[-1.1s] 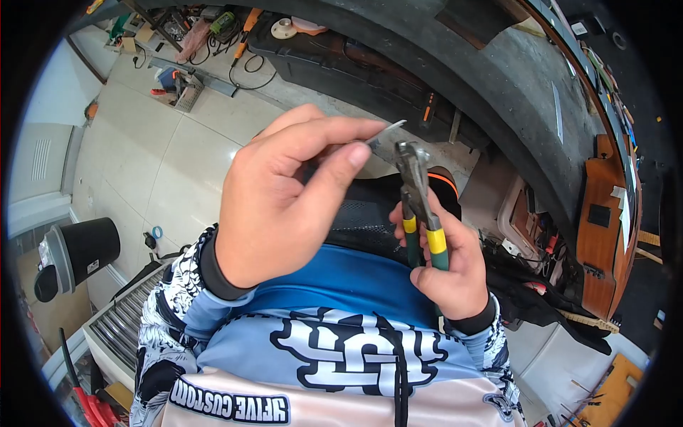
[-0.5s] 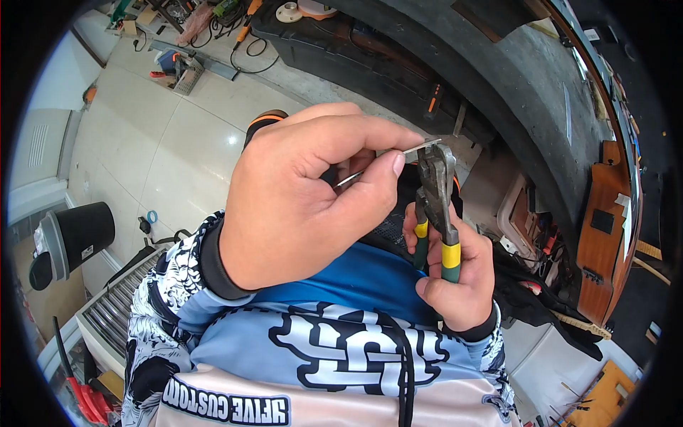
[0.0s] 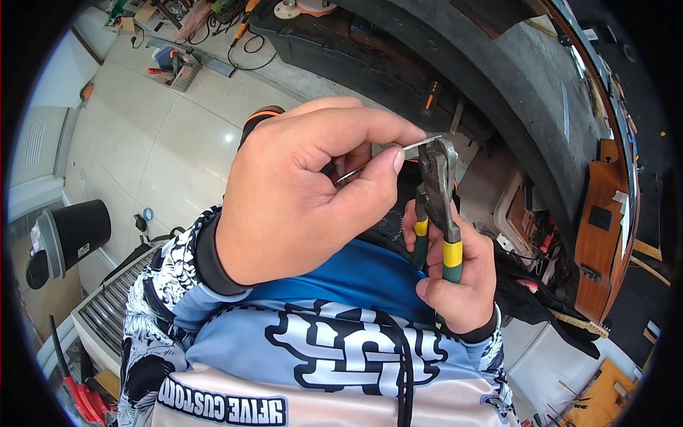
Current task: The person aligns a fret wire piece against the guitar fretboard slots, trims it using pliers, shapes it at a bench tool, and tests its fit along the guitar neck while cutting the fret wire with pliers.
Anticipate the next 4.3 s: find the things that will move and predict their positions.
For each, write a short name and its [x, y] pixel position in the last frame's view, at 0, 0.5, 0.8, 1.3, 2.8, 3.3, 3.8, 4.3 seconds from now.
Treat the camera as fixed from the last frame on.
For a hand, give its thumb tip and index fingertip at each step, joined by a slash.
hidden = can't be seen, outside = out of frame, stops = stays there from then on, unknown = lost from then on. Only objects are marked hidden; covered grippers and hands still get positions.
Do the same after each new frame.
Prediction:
thin silver fret wire piece: [403, 149] [395, 153] [394, 155] [392, 155] [364, 156] [370, 158] [367, 158] [360, 158]
cutting pliers with green and yellow handles: [438, 211] [434, 215] [434, 217] [433, 217] [412, 213] stops
left hand: [379, 160]/[405, 137] [372, 164]/[399, 140] [371, 166]/[397, 142] [369, 167]/[395, 142] [345, 169]/[374, 144] [343, 171]/[371, 147] [341, 173]/[372, 145] [337, 172]/[368, 145]
right hand: [425, 283]/[420, 184] [423, 289]/[414, 187] [423, 292]/[415, 191] [424, 294]/[414, 186] [407, 283]/[398, 185] [407, 290]/[393, 190] [407, 290]/[393, 185] [404, 289]/[388, 186]

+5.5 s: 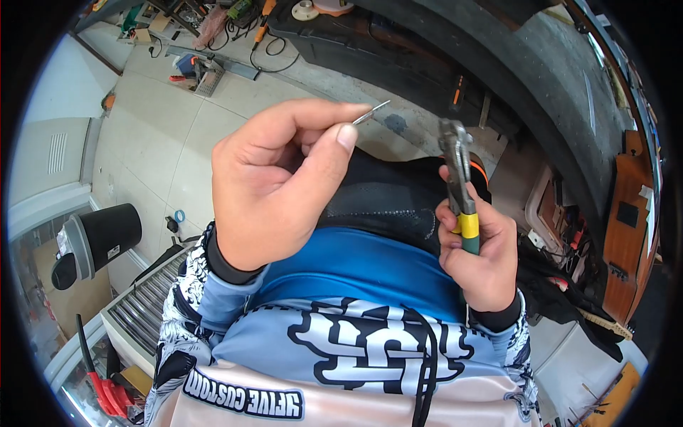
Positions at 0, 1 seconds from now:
thin silver fret wire piece: [356, 121] [424, 136]
left hand: [351, 139]/[365, 113] [416, 148]/[424, 125]
right hand: [447, 251]/[440, 180] [443, 277]/[442, 187]

